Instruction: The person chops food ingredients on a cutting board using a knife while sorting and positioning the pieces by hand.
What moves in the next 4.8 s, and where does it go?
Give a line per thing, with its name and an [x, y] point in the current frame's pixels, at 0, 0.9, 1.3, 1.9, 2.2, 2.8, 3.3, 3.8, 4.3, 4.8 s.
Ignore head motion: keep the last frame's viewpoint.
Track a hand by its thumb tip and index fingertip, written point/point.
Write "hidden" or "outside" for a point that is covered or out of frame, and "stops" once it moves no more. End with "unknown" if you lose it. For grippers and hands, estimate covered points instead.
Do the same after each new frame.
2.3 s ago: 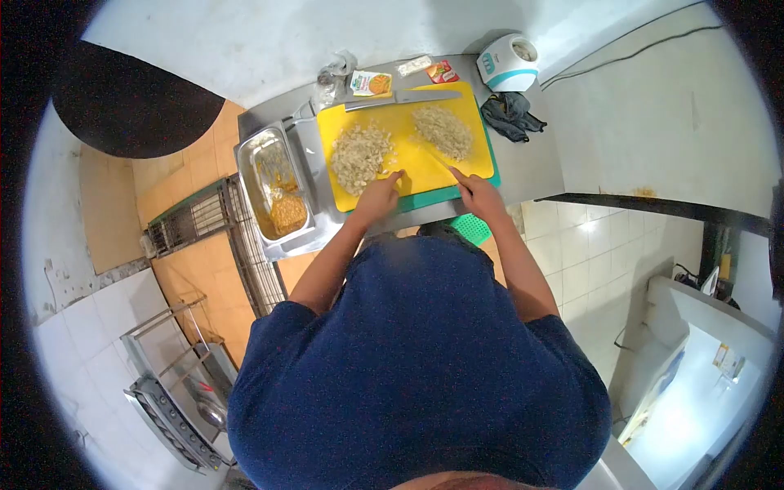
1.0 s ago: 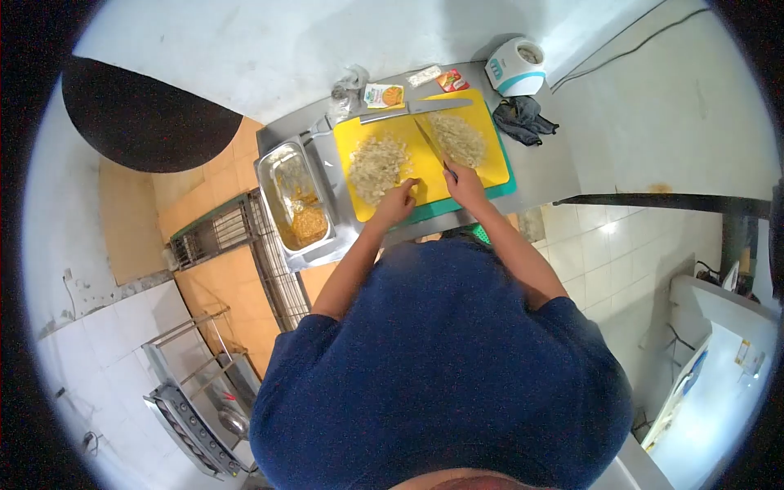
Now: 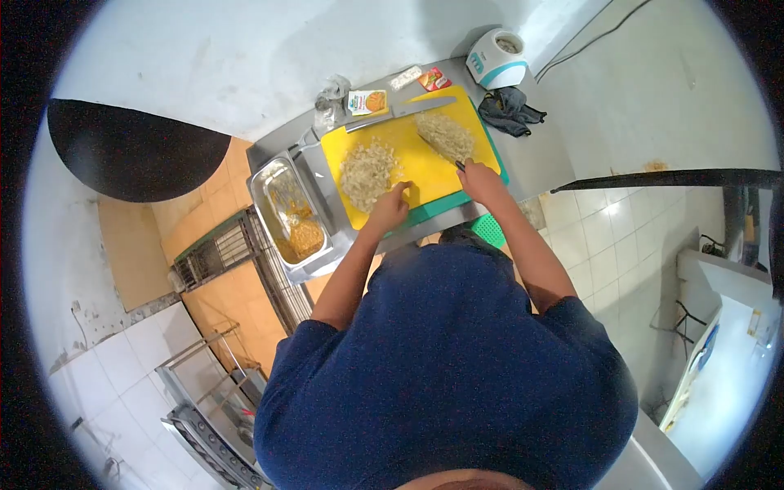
black-handled kitchen knife: [446, 154] [445, 151] [448, 155] [447, 150] [453, 148] [456, 153] [457, 161] [467, 171] [461, 170] [458, 164]
left hand: [403, 204]/[409, 186] [402, 205]/[408, 186] [403, 201]/[408, 183] [404, 205]/[409, 186] [403, 204]/[409, 186] [404, 204]/[409, 186] [408, 206]/[420, 174] [431, 184]/[458, 154] [422, 163]/[431, 127] [426, 179]/[446, 151]
right hand: [459, 173]/[470, 171] [457, 171]/[468, 172] [456, 174]/[466, 174] [459, 170]/[470, 171] [468, 163]/[480, 162] [469, 169]/[479, 170] [460, 172]/[471, 185] [468, 178]/[474, 194] [472, 187]/[482, 193] [472, 185]/[485, 177]

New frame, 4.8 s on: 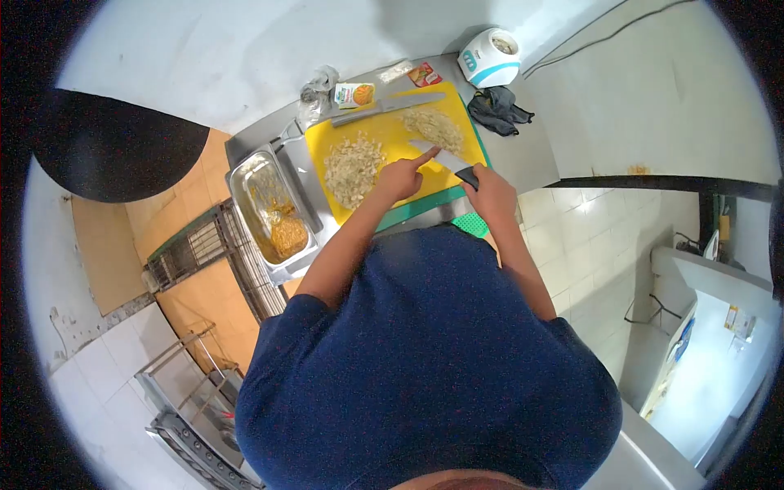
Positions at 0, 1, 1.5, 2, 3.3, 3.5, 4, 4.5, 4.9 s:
black-handled kitchen knife: [451, 163] [475, 149] [466, 113] [455, 105] [465, 130] [468, 135] [458, 115] [455, 115] [467, 133]
left hand: [416, 177]/[438, 148] [413, 159]/[412, 158] [392, 131]/[390, 115] [382, 131]/[374, 109] [419, 133]/[413, 119] [418, 135]/[416, 123] [399, 121]/[397, 111] [396, 121]/[397, 111] [416, 127]/[419, 117]
right hand: [464, 185]/[478, 177] [488, 162]/[495, 164] [487, 121]/[488, 113] [474, 110]/[472, 102] [483, 139]/[483, 132] [484, 145]/[484, 139] [480, 123]/[481, 116] [475, 121]/[475, 114] [485, 143]/[485, 136]

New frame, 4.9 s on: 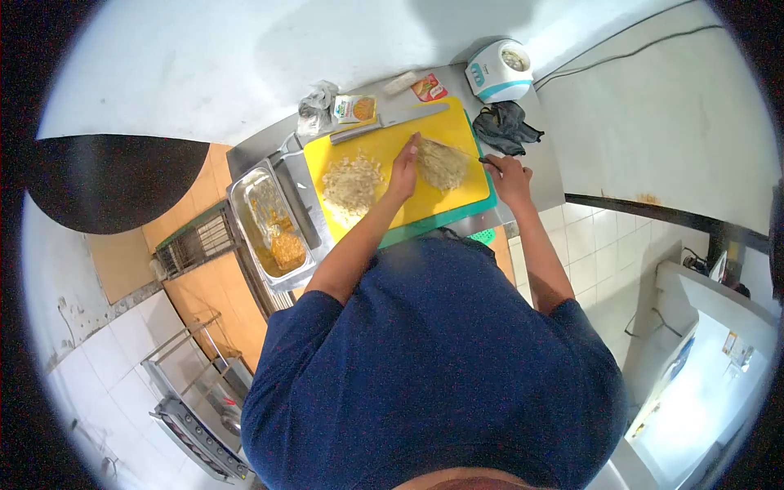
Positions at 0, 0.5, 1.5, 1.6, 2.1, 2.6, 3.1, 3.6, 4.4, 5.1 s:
black-handled kitchen knife: [469, 156] [471, 168] [483, 180] [483, 177] [482, 165] [465, 160] [456, 149] [465, 173] [464, 189] [415, 187]
left hand: [415, 149]/[420, 136] [444, 186]/[458, 163] [421, 176]/[427, 145] [418, 171]/[417, 139] [418, 151]/[414, 127] [422, 157]/[412, 129] [418, 156]/[406, 129] [431, 163]/[425, 133] [421, 179]/[414, 149] [349, 199]/[345, 189]
right hand: [488, 167]/[488, 159] [490, 183]/[493, 180] [497, 201]/[507, 190] [498, 200]/[508, 191] [492, 187]/[497, 184] [480, 178]/[485, 173] [472, 164]/[477, 158] [478, 189]/[478, 191] [477, 207]/[479, 209] [427, 209]/[437, 201]

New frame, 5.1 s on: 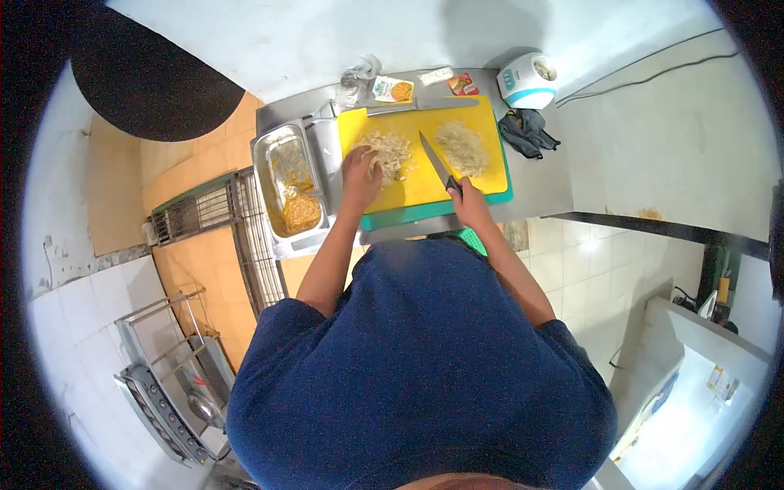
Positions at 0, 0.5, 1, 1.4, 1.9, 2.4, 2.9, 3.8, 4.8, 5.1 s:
black-handled kitchen knife: [441, 168] [453, 174] [463, 182] [457, 186] [455, 185] stops
left hand: [378, 165]/[377, 154] [408, 149]/[404, 147] [429, 165]/[427, 160] [431, 172]/[427, 172] stops
right hand: [450, 190]/[459, 185] [461, 196]/[466, 193] [471, 206]/[478, 204] [464, 210]/[467, 196] [463, 208]/[463, 191] [463, 211]/[464, 195] [462, 208]/[462, 192] [460, 207]/[461, 191] [458, 202]/[460, 186] [458, 209]/[460, 192]

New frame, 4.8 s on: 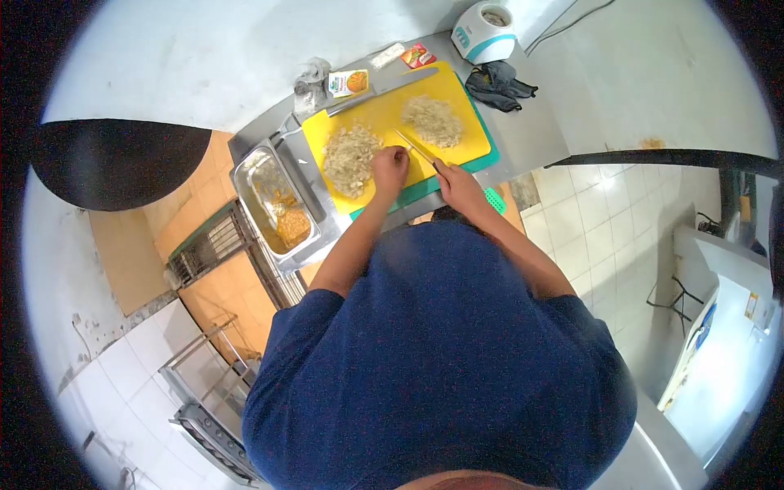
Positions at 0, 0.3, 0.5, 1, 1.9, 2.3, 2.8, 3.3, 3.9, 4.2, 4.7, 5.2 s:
black-handled kitchen knife: [425, 156] [426, 160] [421, 155] [430, 154] [444, 167] [445, 166] [444, 164] [440, 165] [446, 161] [445, 168] [431, 152] [441, 163]
left hand: [405, 154]/[402, 153] [406, 154]/[403, 154] [407, 154]/[403, 152] [417, 162]/[414, 149] [414, 172]/[415, 150] stops
right hand: [439, 177]/[437, 160] [441, 184]/[439, 167] [437, 178]/[435, 158] [442, 178]/[442, 160] [463, 189]/[459, 171] [464, 189]/[460, 172] [460, 184]/[456, 168] [459, 190]/[452, 172] [457, 183]/[457, 167] [458, 188]/[455, 172] [441, 168]/[436, 151] [453, 185]/[450, 168]

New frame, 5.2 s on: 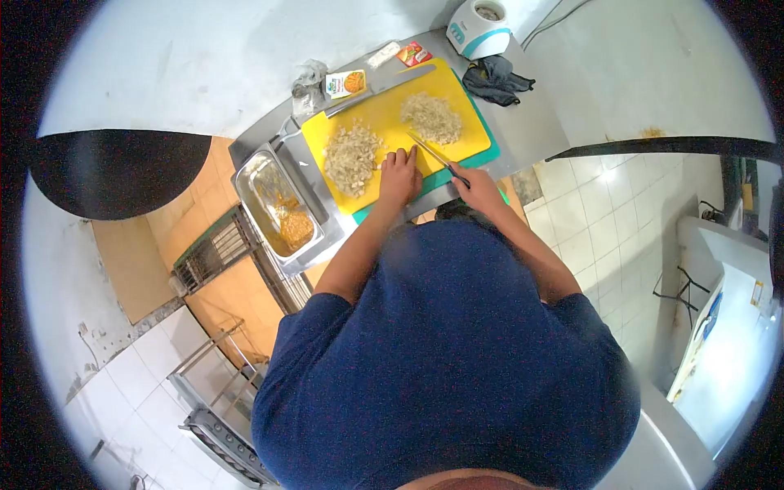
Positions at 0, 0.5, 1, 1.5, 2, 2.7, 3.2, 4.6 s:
black-handled kitchen knife: [441, 159] [441, 162] [433, 146] [436, 155] [432, 160] [436, 162] [400, 173] [432, 158]
left hand: [415, 172]/[414, 147] [415, 172]/[414, 147] [416, 174]/[413, 150] [388, 167]/[386, 161] [379, 147]/[376, 145] [385, 162]/[384, 161] [362, 165]/[361, 160] [402, 147]/[397, 143]
right hand: [454, 181]/[451, 164] [455, 183]/[452, 166] [441, 163]/[437, 146] [448, 176]/[445, 159] [444, 181]/[443, 165] [446, 182]/[446, 168] [418, 195]/[415, 178] [444, 180]/[445, 166]

